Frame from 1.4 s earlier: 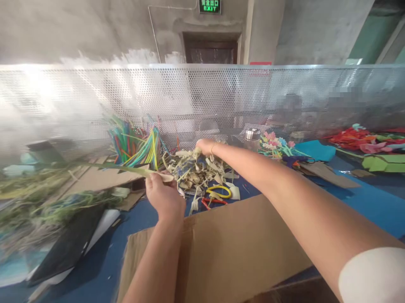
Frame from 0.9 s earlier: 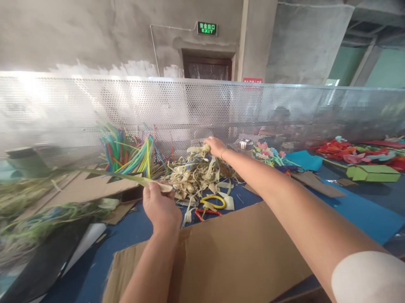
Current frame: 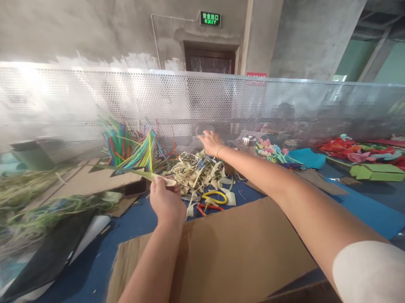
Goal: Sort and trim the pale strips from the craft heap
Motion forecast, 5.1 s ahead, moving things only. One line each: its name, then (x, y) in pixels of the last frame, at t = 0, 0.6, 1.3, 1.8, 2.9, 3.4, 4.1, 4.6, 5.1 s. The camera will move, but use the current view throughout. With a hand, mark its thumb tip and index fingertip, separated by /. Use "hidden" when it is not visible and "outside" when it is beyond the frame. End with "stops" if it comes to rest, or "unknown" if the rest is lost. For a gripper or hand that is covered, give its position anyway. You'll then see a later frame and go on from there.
long pale green husk leaf: (147, 175) (149, 175) (144, 178) (128, 186) (130, 185) (131, 182) (135, 182) (139, 181) (143, 180)
tangled heap of pale strips: (197, 173) (201, 168) (201, 170) (202, 171) (204, 170) (202, 170) (203, 170) (208, 168) (204, 166)
left hand: (162, 173)/(164, 182) (165, 174)/(165, 183) (158, 175)/(159, 183) (142, 180)/(144, 185) (146, 182)/(148, 185) (149, 180)/(150, 183) (152, 179)/(152, 183) unknown
right hand: (204, 148)/(200, 141) (219, 155)/(213, 153) (207, 175)/(201, 177) (181, 167)/(181, 163) (193, 178)/(184, 170) (203, 158)/(199, 156) (210, 156)/(204, 154) (229, 199)/(217, 186) (213, 154)/(210, 143)

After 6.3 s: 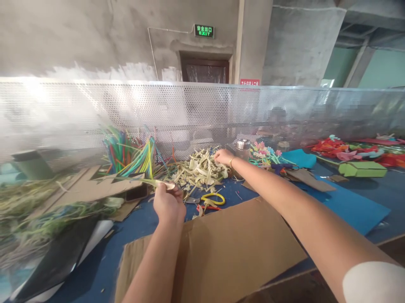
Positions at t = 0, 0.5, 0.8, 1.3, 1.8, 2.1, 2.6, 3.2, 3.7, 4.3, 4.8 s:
long pale green husk leaf: (149, 182) (150, 183) (149, 183) (157, 185) (155, 184) (157, 186) (158, 186) (157, 185) (176, 175) (206, 169) (218, 181)
thin bent pale strip: hidden (216, 137) (219, 135) (239, 134) hidden hidden hidden hidden hidden hidden hidden
left hand: (166, 181)/(166, 185) (166, 184)/(166, 186) (165, 184)/(166, 185) (174, 185)/(175, 189) (170, 184)/(172, 188) (172, 184)/(174, 189) (172, 185)/(175, 189) (172, 185)/(175, 188) (190, 182)/(192, 182) (210, 188)/(205, 190) unknown
right hand: (215, 162)/(214, 162) (228, 138)/(224, 136) (230, 134)/(226, 134) (207, 140)/(205, 141) (206, 165)/(203, 165) (226, 162)/(223, 165) (202, 161)/(199, 162) (203, 151)/(202, 151) (212, 161)/(216, 159) (200, 181)/(200, 182) (242, 159)/(241, 162)

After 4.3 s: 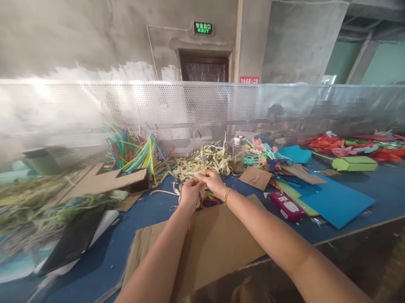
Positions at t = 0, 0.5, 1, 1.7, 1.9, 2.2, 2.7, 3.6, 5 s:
long pale green husk leaf: (203, 164) (215, 175) (204, 168) (200, 166) (202, 164) (201, 165) (201, 168) (160, 175) (170, 174)
right hand: (197, 175)/(197, 176) (237, 155)/(236, 158) (210, 170)/(211, 172) (201, 181)/(203, 182) (202, 180)/(204, 183) (203, 183)/(205, 185) (203, 183)/(204, 185) (231, 163)/(228, 164) (208, 177)/(210, 184)

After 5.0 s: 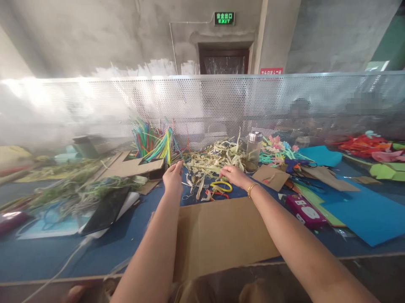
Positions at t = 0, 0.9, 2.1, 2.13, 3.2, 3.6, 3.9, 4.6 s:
long pale green husk leaf: (184, 165) (197, 169) (180, 162) (183, 162) (200, 159) (200, 159) (211, 158) (206, 162)
left hand: (183, 161)/(183, 164) (200, 165)/(194, 172) (178, 160)/(177, 167) (180, 160)/(179, 167) (211, 170)/(209, 173) (213, 173)/(208, 177) (217, 178)/(213, 181) (214, 170)/(216, 171)
right hand: (219, 171)/(221, 177) (242, 156)/(244, 159) (249, 157)/(251, 161) (249, 157)/(251, 161) (210, 174)/(213, 175) (211, 172)/(213, 174) (212, 172)/(214, 173) (207, 177)/(211, 180)

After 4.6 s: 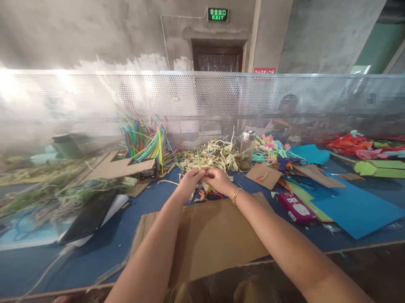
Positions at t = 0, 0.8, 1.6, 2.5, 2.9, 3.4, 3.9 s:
long pale green husk leaf: (199, 162) (177, 164) (178, 166) (172, 171) (179, 167) stops
narrow pale strip: (233, 136) (233, 136) (233, 136) (233, 136) (231, 136) (220, 124) (200, 167)
left hand: (208, 170)/(209, 171) (189, 165)/(188, 167) (196, 165)/(195, 166) (166, 162)/(180, 166) (183, 163)/(186, 166) (192, 164)/(191, 166) (193, 163)/(194, 166)
right hand: (201, 177)/(205, 180) (215, 174)/(209, 174) (206, 172)/(206, 177) (219, 164)/(219, 173) (227, 155)/(225, 152) (221, 134)/(220, 134) (202, 169)/(203, 172)

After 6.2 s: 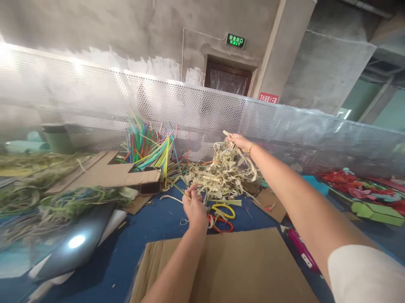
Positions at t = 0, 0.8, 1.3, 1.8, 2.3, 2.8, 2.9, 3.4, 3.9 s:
long pale green husk leaf: hidden (183, 190) (183, 190) (201, 185) (195, 181) (202, 187) (200, 187) (188, 176) (203, 191)
tangled heap of pale strips: (221, 171) (225, 179) (222, 186) (222, 189) (224, 193) (221, 189) (221, 189) (219, 187) (208, 190)
right hand: (226, 143)/(226, 144) (228, 132)/(230, 137) (221, 165)/(221, 158) (224, 230)/(223, 227) (241, 182)/(241, 183) (251, 180)/(251, 182) (247, 178)/(247, 179) (198, 221)/(194, 215) (226, 186)/(222, 185)

